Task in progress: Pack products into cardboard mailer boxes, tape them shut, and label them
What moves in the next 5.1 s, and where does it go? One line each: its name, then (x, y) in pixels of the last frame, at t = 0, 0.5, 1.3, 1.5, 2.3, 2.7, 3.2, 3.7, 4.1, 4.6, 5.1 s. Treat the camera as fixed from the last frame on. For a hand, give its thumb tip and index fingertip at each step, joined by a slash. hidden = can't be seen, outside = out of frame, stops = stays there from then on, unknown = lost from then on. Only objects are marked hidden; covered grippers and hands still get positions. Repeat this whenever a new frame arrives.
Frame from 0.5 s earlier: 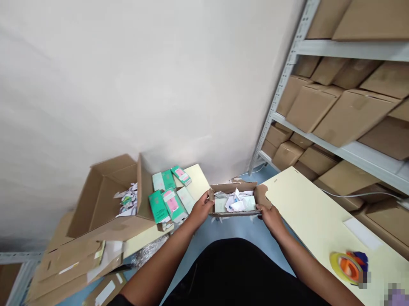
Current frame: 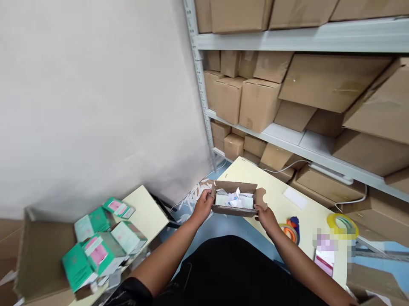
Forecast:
small brown cardboard mailer box: (235, 199) (260, 191) (257, 187) (258, 188) (258, 191) (257, 189) (258, 189) (258, 190) (253, 190) stops
blue and orange tape dispenser with tape roll: (291, 231) (291, 231) (291, 231) (291, 231) (291, 231) (291, 231) (286, 230) (295, 226) (269, 189) (263, 189) (256, 186)
handful of crumpled white packing paper: (238, 199) (262, 194) (258, 190) (258, 189) (260, 189) hidden hidden hidden hidden hidden hidden
left hand: (213, 196)/(214, 193) (243, 181)/(244, 179) (243, 187)/(248, 182) (245, 187)/(246, 186) (246, 184)/(256, 180) (246, 187)/(252, 185) (247, 189)/(253, 185) (252, 190)/(255, 193) (258, 175)/(259, 183) (259, 179)/(259, 183) (249, 177)/(250, 179)

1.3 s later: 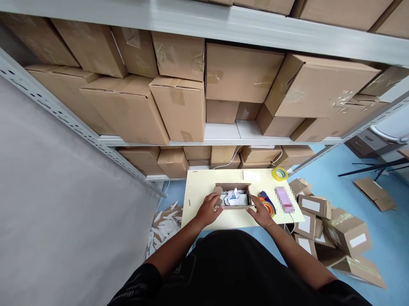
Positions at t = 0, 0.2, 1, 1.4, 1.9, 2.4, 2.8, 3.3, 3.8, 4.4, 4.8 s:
blue and orange tape dispenser with tape roll: (267, 203) (267, 203) (267, 203) (267, 203) (263, 206) (267, 199) (241, 189) (236, 192) (230, 194) (239, 194) (237, 194)
left hand: (221, 207)/(221, 197) (223, 204)/(222, 201) (220, 199)/(225, 188) (221, 202)/(224, 195) (224, 203)/(225, 195) (228, 201)/(232, 201) (227, 184)/(231, 190) (230, 188)/(231, 191) (219, 191)/(220, 193) (205, 196)/(208, 197) (214, 196)/(213, 194)
right hand: (247, 208)/(248, 196) (245, 205)/(244, 198) (242, 199)/(244, 194) (245, 201)/(243, 196) (267, 206)/(269, 202) (270, 199)/(272, 196) (247, 192)/(244, 180) (244, 196)/(240, 184) (240, 198)/(233, 185) (249, 198)/(241, 185) (246, 197)/(239, 185)

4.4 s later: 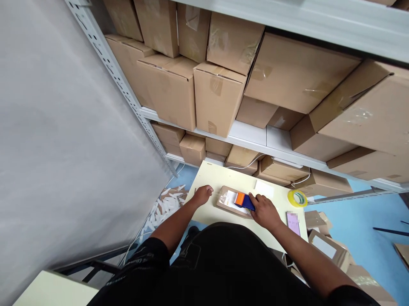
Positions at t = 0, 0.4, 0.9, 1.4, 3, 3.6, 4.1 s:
small brown cardboard mailer box: (234, 202) (235, 202) (239, 201) (241, 201) (242, 200) (244, 201) (240, 198)
blue and orange tape dispenser with tape roll: (243, 201) (242, 200) (242, 199) (249, 200) hidden (263, 220) (268, 219)
left hand: (211, 190)/(213, 192) (218, 193)/(218, 191) (232, 213)/(235, 188) (231, 212)/(233, 188) (229, 212)/(232, 187) (229, 211)/(231, 190) (220, 197)/(220, 191)

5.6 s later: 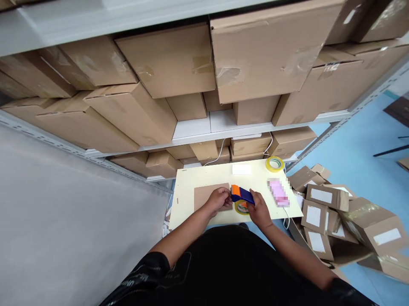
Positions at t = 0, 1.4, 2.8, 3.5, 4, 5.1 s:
small brown cardboard mailer box: (212, 198) (213, 198) (213, 205) (213, 195) (215, 186) (211, 184)
blue and orange tape dispenser with tape roll: (241, 198) (236, 235) hidden (237, 202) (231, 223) (243, 199)
left hand: (231, 193)/(231, 195) (234, 196)/(235, 194) (215, 222)/(210, 202) (216, 216)/(214, 193) (222, 203)/(216, 183) (213, 196)/(212, 181)
right hand: (249, 202)/(249, 190) (238, 230)/(238, 227) unknown

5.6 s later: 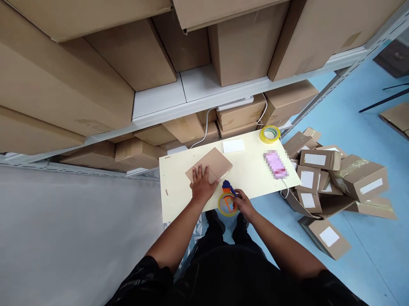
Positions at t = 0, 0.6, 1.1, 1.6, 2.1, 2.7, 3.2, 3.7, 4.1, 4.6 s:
small brown cardboard mailer box: (209, 169) (203, 175) (202, 173) (203, 171) (197, 179) (197, 174) stops
blue and orange tape dispenser with tape roll: (228, 199) (228, 178) (233, 179) (233, 214) (230, 195) (238, 180) (223, 201) (223, 188) (220, 200) (225, 190)
left hand: (218, 179)/(208, 166) (205, 196)/(208, 173) (208, 193)/(207, 169) (216, 187)/(207, 166) (208, 194)/(201, 174) (206, 187)/(202, 167) (209, 184)/(202, 165) stops
right hand: (233, 199)/(233, 193) (231, 176)/(228, 170) (234, 178)/(235, 172) (235, 209)/(234, 204) (230, 192)/(229, 186) (237, 178)/(237, 175) (224, 199)/(225, 194) (226, 196)/(225, 185) (220, 196)/(222, 192) (224, 193)/(222, 183)

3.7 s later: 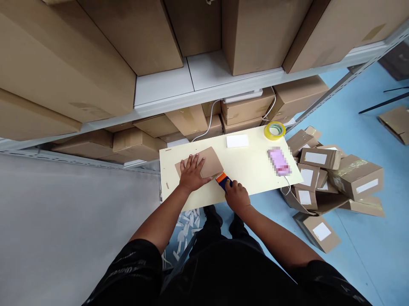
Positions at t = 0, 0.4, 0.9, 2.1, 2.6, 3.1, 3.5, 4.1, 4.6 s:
small brown cardboard mailer box: (199, 167) (199, 167) (200, 168) (201, 168) (199, 170) (197, 171) (202, 172) (210, 171) (213, 177)
blue and orange tape dispenser with tape roll: (224, 183) (221, 195) (227, 185) (236, 202) (254, 177) (258, 177) stops
left hand: (211, 178)/(204, 158) (211, 178)/(204, 158) (212, 178)/(206, 159) (213, 178)/(207, 159) (208, 182)/(206, 163) (184, 172)/(174, 165) (188, 175)/(188, 174) (195, 178)/(192, 168) (194, 195)/(193, 181)
right hand: (228, 191)/(227, 180) (221, 191)/(223, 187) (226, 188)/(224, 178) (236, 202)/(238, 189) (261, 179)/(263, 178) (263, 174)/(265, 170) (224, 172)/(227, 166) (228, 175)/(229, 165) (233, 187)/(232, 174)

